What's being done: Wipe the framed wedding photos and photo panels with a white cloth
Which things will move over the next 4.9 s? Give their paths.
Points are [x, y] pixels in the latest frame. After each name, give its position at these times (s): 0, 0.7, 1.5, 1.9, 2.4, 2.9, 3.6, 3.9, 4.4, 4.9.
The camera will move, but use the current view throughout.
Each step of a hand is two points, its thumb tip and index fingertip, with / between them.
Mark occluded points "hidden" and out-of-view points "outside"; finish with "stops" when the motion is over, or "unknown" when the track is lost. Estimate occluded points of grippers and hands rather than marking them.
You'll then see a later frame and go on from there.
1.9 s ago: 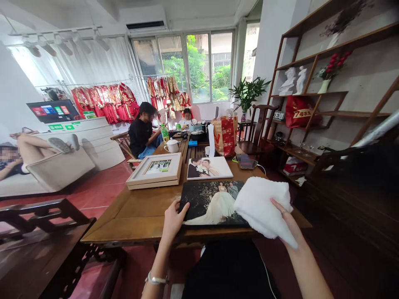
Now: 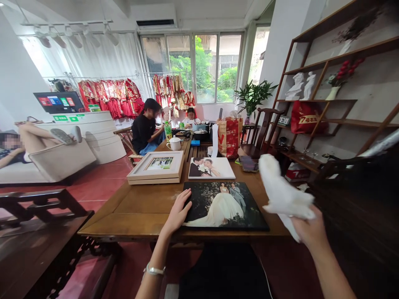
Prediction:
white cloth: [251, 196] [238, 184] [234, 186] [249, 210] [232, 216] [226, 185] [228, 194] [222, 186] [222, 196] [220, 186]
left hand: [190, 202]/[194, 192] [193, 203]/[195, 192] [193, 204]/[195, 192] [194, 203]/[196, 192] [194, 204]/[196, 192] [198, 202]/[200, 191] stops

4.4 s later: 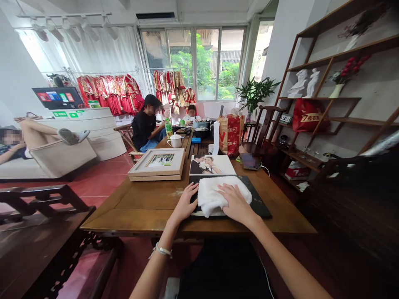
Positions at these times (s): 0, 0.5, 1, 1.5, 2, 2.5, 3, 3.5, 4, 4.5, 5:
white cloth: [223, 193] [221, 183] [246, 192] [212, 180] [212, 180] [234, 198] [226, 199] [246, 183] [258, 215] [244, 179] [247, 183]
right hand: [227, 207]/[214, 191] [223, 193]/[213, 180] [252, 206]/[236, 188] [219, 187]/[203, 178] [216, 186]/[203, 177] [237, 215]/[220, 195] [234, 214]/[215, 196] [246, 190]/[238, 177] [269, 235]/[245, 207] [245, 189]/[238, 177] [248, 194]/[238, 181]

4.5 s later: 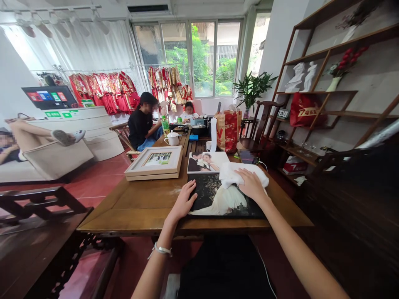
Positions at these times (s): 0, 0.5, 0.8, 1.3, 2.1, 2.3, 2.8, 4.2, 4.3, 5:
white cloth: [242, 175] [245, 179] [237, 176] [246, 187] [241, 179] [230, 184] [243, 178] [244, 182] [238, 173] [244, 187]
right hand: [243, 185]/[235, 173] [246, 190]/[235, 177] [240, 188]/[229, 175] [252, 200]/[237, 184] [241, 188]/[233, 177] [236, 198]/[222, 183] [245, 189]/[235, 176] [247, 190]/[236, 178] [240, 182]/[233, 171] [249, 195]/[238, 180]

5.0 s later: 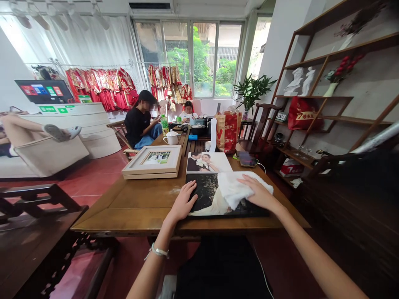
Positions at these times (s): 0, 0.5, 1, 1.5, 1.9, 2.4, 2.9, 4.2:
white cloth: [243, 188] [245, 198] [230, 180] [237, 209] [221, 180] [229, 195] [225, 207] [226, 181]
right hand: [248, 196]/[237, 181] [257, 214]/[238, 195] [233, 189]/[223, 174] [245, 226]/[222, 205] [223, 191]/[207, 178] [231, 212]/[211, 197] [226, 226]/[206, 213] [224, 192]/[212, 184]

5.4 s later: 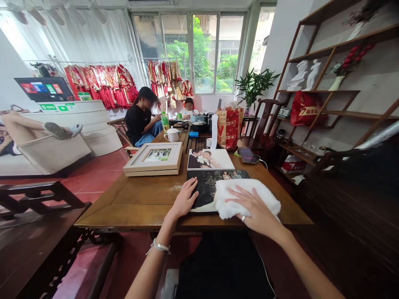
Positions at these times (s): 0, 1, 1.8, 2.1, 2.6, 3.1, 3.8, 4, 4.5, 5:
white cloth: [246, 199] [248, 186] [256, 195] [243, 172] [249, 207] [239, 175] [246, 183] [247, 186] [247, 188] [247, 195]
right hand: [239, 215]/[224, 202] [245, 199]/[235, 180] [257, 209]/[244, 192] [237, 180]/[233, 169] [265, 228]/[239, 207] [239, 185]/[229, 173] [237, 188]/[233, 181] [240, 191]/[234, 185] [236, 192]/[233, 186] [243, 207]/[236, 191]

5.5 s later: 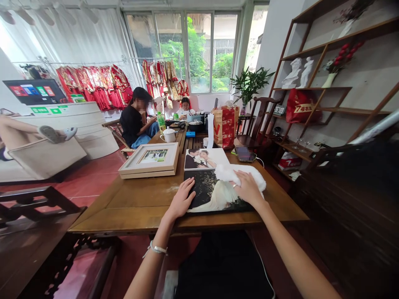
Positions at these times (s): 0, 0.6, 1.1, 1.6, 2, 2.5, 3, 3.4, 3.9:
white cloth: [240, 177] [253, 195] [237, 204] [223, 174] [237, 205] [224, 198] [211, 171] [222, 179] [214, 177]
right hand: [231, 183]/[229, 174] [247, 204]/[241, 191] [232, 218]/[225, 199] [214, 182]/[213, 174] [232, 221]/[220, 203] [220, 215]/[208, 198] [216, 177]/[200, 172] [220, 187]/[209, 180] [207, 181]/[198, 172]

